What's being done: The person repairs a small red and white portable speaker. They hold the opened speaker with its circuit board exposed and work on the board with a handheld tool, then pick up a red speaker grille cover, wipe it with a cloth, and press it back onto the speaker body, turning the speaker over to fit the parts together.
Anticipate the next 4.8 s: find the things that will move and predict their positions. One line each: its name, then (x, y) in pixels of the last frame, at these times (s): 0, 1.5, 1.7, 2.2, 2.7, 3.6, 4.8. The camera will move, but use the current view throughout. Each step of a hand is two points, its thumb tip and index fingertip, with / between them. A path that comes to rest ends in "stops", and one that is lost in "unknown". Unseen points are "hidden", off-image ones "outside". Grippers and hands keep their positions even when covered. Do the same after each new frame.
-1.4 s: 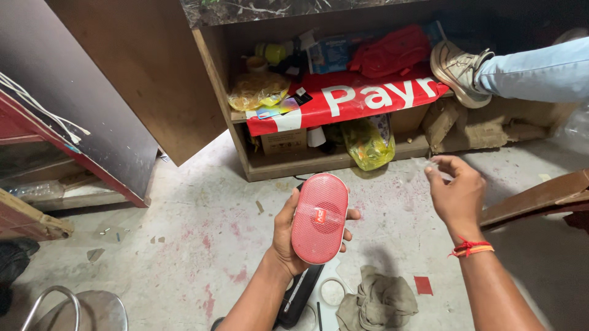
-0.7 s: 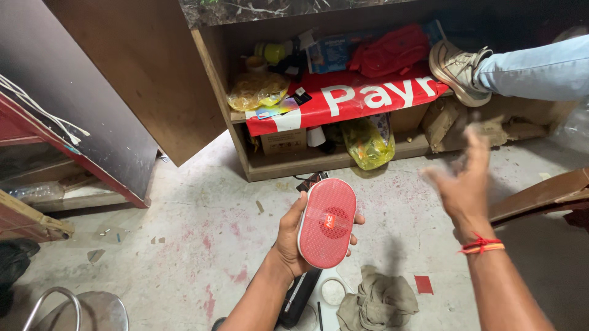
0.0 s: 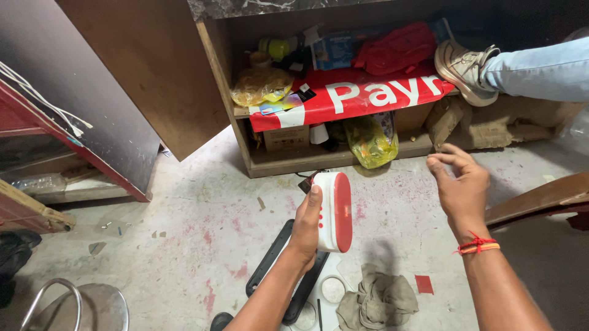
left hand: (315, 188)/(335, 187) (317, 188)/(330, 187) (316, 188)/(330, 187) (316, 188)/(331, 187) (317, 188)/(323, 183) (320, 189)/(320, 178) (333, 197)/(338, 187)
right hand: (433, 160)/(437, 154) (436, 170)/(440, 161) (444, 169)/(445, 157) (439, 161)/(462, 144) (410, 169)/(412, 167) (343, 219)/(335, 187) (352, 206)/(347, 183)

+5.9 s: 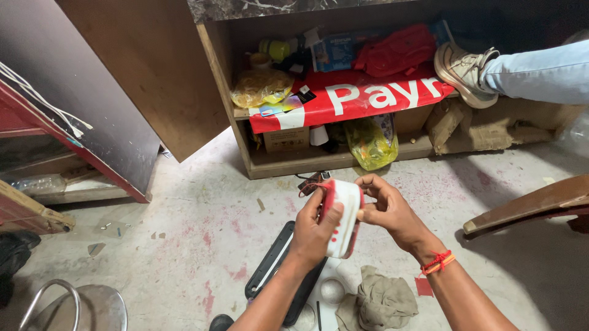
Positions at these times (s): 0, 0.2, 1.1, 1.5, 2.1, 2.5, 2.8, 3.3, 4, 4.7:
white portable speaker body: (341, 218) (327, 217) (316, 206) (330, 203) (335, 212) (330, 216) (311, 217) (310, 219) (305, 207) (297, 203)
red oval speaker grille cover: (355, 222) (343, 218) (327, 199) (346, 201) (351, 213) (346, 215) (328, 212) (326, 213) (317, 198) (310, 196)
strip of clear tape: hidden hidden (328, 196) hidden hidden hidden hidden hidden (315, 194) (308, 195)
left hand: (338, 202)/(339, 189) (311, 189)/(340, 188) (281, 184)/(332, 184) (315, 193)/(339, 184) (312, 187)/(327, 173) (307, 182)/(334, 186) (292, 190)/(326, 192) (294, 194)/(321, 183) (294, 194)/(292, 172) (290, 194)/(310, 175)
right hand: (357, 214)/(353, 188) (351, 216)/(351, 183) (345, 225)/(344, 188) (343, 228)/(350, 178) (351, 231)/(343, 188) (339, 242)/(335, 188) (334, 235)/(340, 205) (331, 239)/(333, 231) (327, 241)/(332, 225) (327, 238)/(330, 220)

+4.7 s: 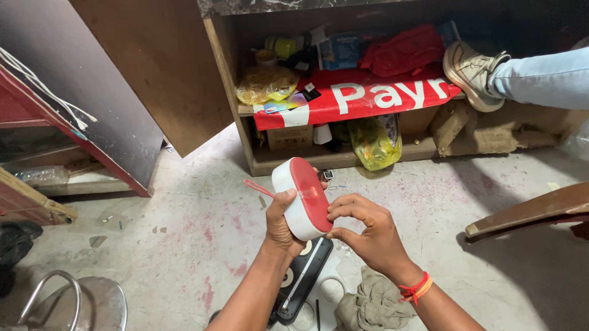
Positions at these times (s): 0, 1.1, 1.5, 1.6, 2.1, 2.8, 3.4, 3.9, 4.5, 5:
left hand: (292, 191)/(312, 173) (293, 189)/(311, 174) (293, 189)/(311, 174) (293, 189)/(311, 174) (292, 189)/(312, 174) (287, 189)/(310, 171) (298, 191)/(318, 173) (302, 194)/(321, 176) (291, 187)/(312, 172) (282, 183)/(301, 179)
right hand: (327, 236)/(330, 218) (330, 232)/(333, 217) (331, 231)/(333, 217) (330, 232)/(331, 216) (329, 231)/(332, 221) (327, 235)/(331, 219) (338, 224)/(337, 219) (340, 229)/(344, 224) (336, 228)/(332, 211) (332, 218)/(336, 214)

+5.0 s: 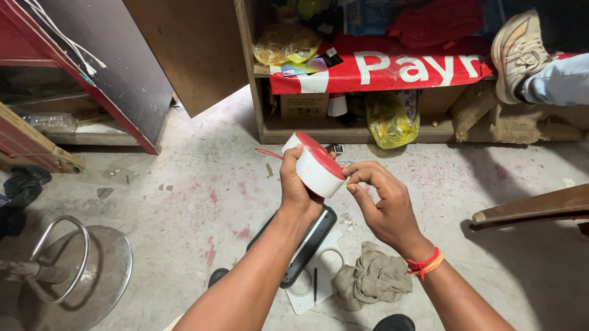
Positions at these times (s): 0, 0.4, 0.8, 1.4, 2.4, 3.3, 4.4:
white portable speaker body: (313, 168) (301, 167) (294, 163) (258, 151) (317, 170) (320, 171) (334, 177)
red oval speaker grille cover: (320, 154) (305, 150) (298, 148) (264, 134) (328, 161) (330, 162) (362, 174)
strip of clear tape: hidden hidden hidden hidden hidden (322, 157) (357, 170)
left hand: (299, 147)/(318, 146) (284, 148)/(302, 146) (277, 147)/(291, 144) (245, 135)/(248, 144) (310, 150)/(318, 154) (304, 149)/(341, 144) (334, 150)/(348, 148)
right hand: (349, 186)/(353, 183) (335, 196)/(340, 192) (330, 203)/(335, 200) (324, 217)/(322, 214) (392, 161)/(392, 154) (418, 148)/(409, 163) (361, 229)/(379, 132)

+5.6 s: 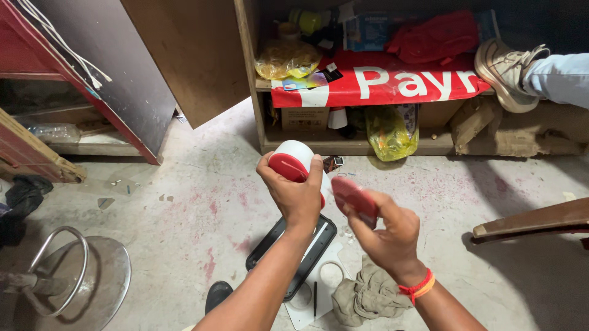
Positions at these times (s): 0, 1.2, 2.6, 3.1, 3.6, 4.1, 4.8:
white portable speaker body: (298, 171) (353, 222) (324, 186) (320, 186) (312, 195) stops
red oval speaker grille cover: (354, 199) (391, 174) (343, 146) (348, 137) (362, 140) (366, 144) (366, 145)
strip of clear tape: hidden hidden (372, 177) (410, 167) (397, 171) hidden hidden
left hand: (317, 158)/(275, 153) (360, 214)/(375, 186) (321, 163)/(338, 156) (307, 162)/(336, 154) (282, 172)/(339, 147) (281, 173)/(345, 149) (279, 171)/(340, 151)
right hand: (347, 207)/(356, 189) (399, 176)/(397, 166) (388, 186)/(388, 182) (410, 173)/(412, 160) (401, 181)/(403, 169) (410, 178)/(409, 172) (416, 167)/(408, 172)

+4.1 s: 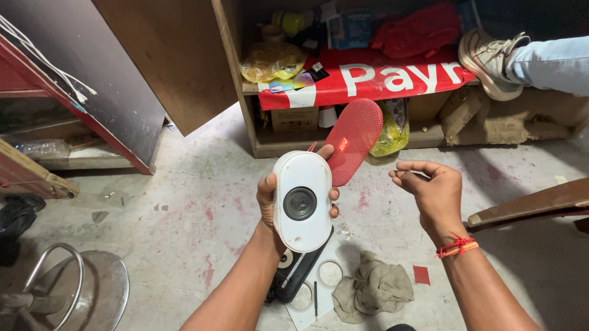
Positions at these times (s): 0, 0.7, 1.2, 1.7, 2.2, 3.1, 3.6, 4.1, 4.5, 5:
white portable speaker body: (302, 201) (301, 201) (297, 200) (304, 205) (307, 207) (301, 202) (303, 199) (287, 172) (296, 178) (307, 186)
red oval speaker grille cover: (351, 143) (351, 144) (345, 140) (356, 147) (363, 150) (352, 143) (349, 139) (294, 131) (295, 122) (307, 135)
grey-beige cloth: (374, 287) (374, 287) (374, 287) (374, 287) (374, 287) (375, 288) (362, 292) outside (312, 184) (333, 179)
left hand: (268, 178)/(331, 149) (265, 176)/(327, 151) (260, 176)/(321, 147) (268, 179)/(337, 153) (273, 181)/(343, 157) (267, 176)/(334, 150) (270, 176)/(323, 148) (266, 148)/(294, 143) (259, 142)/(291, 135) (299, 159)/(314, 153)
right hand: (400, 173)/(399, 168) (404, 162)/(397, 168) (398, 166)/(399, 165) (411, 159)/(416, 183) (441, 150)/(437, 144) (346, 295)/(352, 289) (368, 274)/(380, 278) (518, 144)/(528, 108) (417, 170)/(410, 156) (367, 170)/(361, 164)

